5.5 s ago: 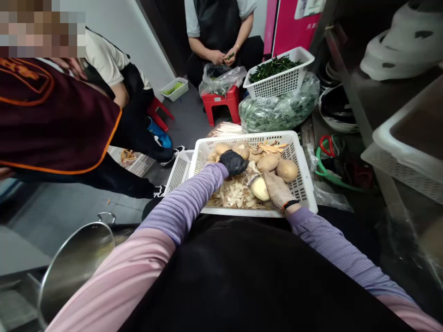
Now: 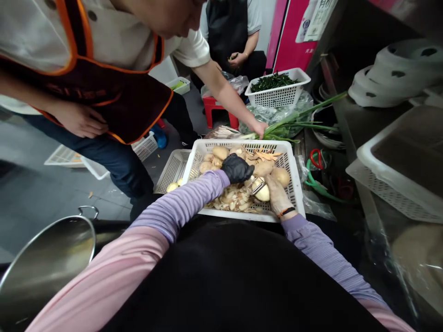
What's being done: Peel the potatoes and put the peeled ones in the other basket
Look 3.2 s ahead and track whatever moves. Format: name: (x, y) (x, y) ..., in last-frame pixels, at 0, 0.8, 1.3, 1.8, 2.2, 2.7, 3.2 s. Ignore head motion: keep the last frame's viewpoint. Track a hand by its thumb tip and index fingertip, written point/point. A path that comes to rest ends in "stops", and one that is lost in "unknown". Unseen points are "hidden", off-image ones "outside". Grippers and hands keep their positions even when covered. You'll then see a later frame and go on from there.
metal vegetable peeler: (257, 185) (261, 188) (259, 183) (237, 174) (264, 190) (244, 173) (248, 174)
left hand: (246, 164)/(236, 168) (254, 170)/(242, 174) (244, 164)/(235, 167) (232, 162)/(223, 168) (254, 170)/(244, 173) (244, 162)/(234, 165) (243, 161)/(233, 165)

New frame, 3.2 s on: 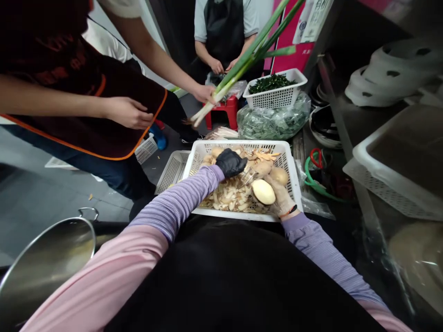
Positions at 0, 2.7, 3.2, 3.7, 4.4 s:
metal vegetable peeler: (248, 173) (226, 198) (226, 201) (225, 203) (230, 192)
large round potato: (279, 176) (279, 176) (277, 178) (275, 179) (231, 200)
left hand: (243, 161)/(233, 165) (224, 196)/(217, 198) unknown

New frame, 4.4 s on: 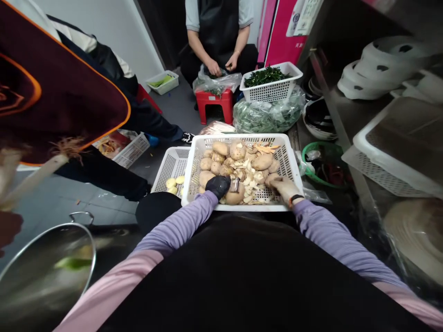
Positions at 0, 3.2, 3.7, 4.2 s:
metal vegetable peeler: (234, 185) (249, 181) (249, 178) (248, 176)
large round potato: (235, 193) (264, 184) (260, 186) (256, 188)
left hand: (226, 179)/(226, 185) (254, 174)/(252, 184) unknown
right hand: (269, 180)/(270, 184) (276, 170)/(253, 170) unknown

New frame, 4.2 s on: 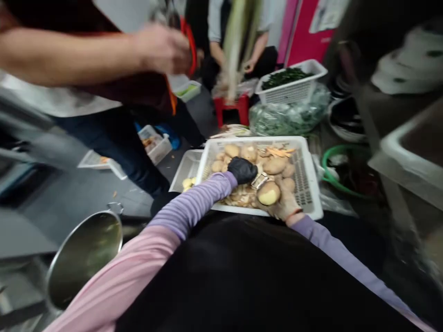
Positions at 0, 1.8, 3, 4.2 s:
metal vegetable peeler: (260, 180) (258, 167) (255, 170) (268, 182)
large round potato: (269, 193) (276, 182) (281, 183) (275, 186)
left hand: (261, 170)/(252, 174) (251, 155)/(245, 162) (249, 157)/(244, 164) (257, 164)/(249, 168)
right hand: (277, 178)/(266, 181) (284, 171)/(278, 171) (290, 171)/(280, 170) (279, 174)/(280, 172)

